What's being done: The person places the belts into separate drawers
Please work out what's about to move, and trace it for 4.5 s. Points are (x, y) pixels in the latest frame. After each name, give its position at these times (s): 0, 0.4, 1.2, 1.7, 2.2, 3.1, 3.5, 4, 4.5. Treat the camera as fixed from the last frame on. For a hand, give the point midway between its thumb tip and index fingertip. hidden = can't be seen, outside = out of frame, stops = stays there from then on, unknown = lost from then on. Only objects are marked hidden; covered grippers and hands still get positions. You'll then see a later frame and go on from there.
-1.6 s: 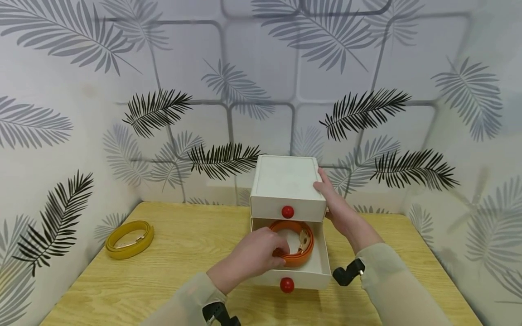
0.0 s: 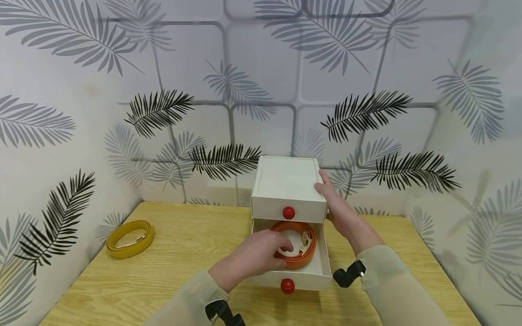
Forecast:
left hand: (288, 252) (289, 246) (298, 241) (297, 255) (300, 267) (305, 292) (300, 289) (295, 283) (293, 278)

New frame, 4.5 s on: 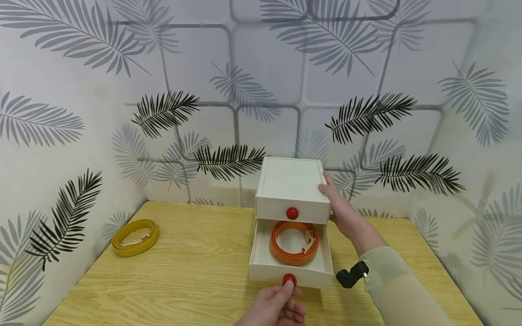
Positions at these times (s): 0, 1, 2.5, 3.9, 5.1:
white drawer with red knob: (291, 267) (290, 252) (290, 239) (290, 232) (290, 229)
left hand: (296, 278) (296, 259) (296, 243) (296, 233) (295, 231)

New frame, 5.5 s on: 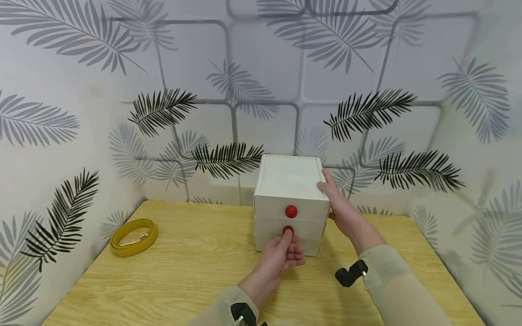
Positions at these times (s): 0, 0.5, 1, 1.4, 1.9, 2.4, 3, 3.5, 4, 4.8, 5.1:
left hand: (294, 229) (292, 234) (290, 240) stops

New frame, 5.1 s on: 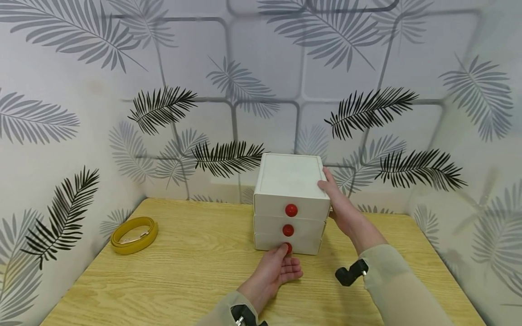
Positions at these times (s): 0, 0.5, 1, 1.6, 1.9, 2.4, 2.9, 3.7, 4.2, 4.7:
white drawer with red knob: (287, 244) (287, 244) (287, 244) (287, 247) (287, 248) (288, 250) (288, 251) (288, 255) (288, 258) (288, 262)
left hand: (289, 242) (290, 242) (290, 242) (289, 244) (290, 246) (290, 248) (290, 252) (290, 258) (290, 263) (290, 268)

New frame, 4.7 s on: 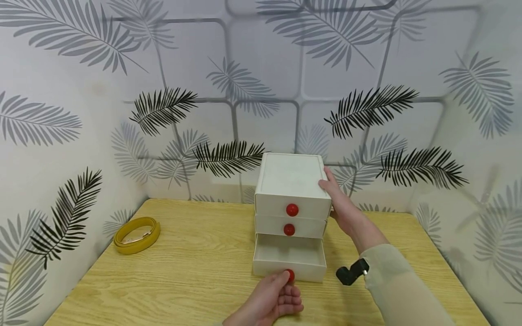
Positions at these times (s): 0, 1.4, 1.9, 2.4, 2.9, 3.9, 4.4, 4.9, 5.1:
white drawer with red knob: (289, 261) (289, 271) stops
left hand: (291, 267) (291, 285) (292, 288) (291, 289) (292, 289) (290, 294) stops

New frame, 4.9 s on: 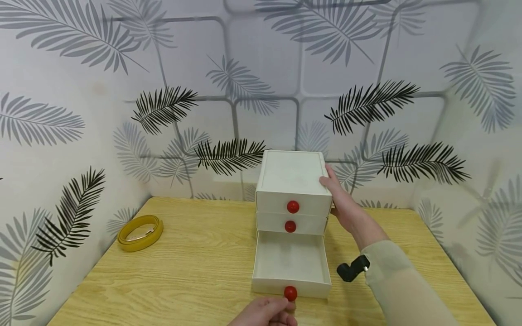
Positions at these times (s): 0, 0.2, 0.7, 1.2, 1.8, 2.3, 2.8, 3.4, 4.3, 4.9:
left hand: (292, 295) (292, 292) (288, 273) (277, 258) (267, 247) (261, 241) (255, 239) (246, 235) (229, 231) (214, 227)

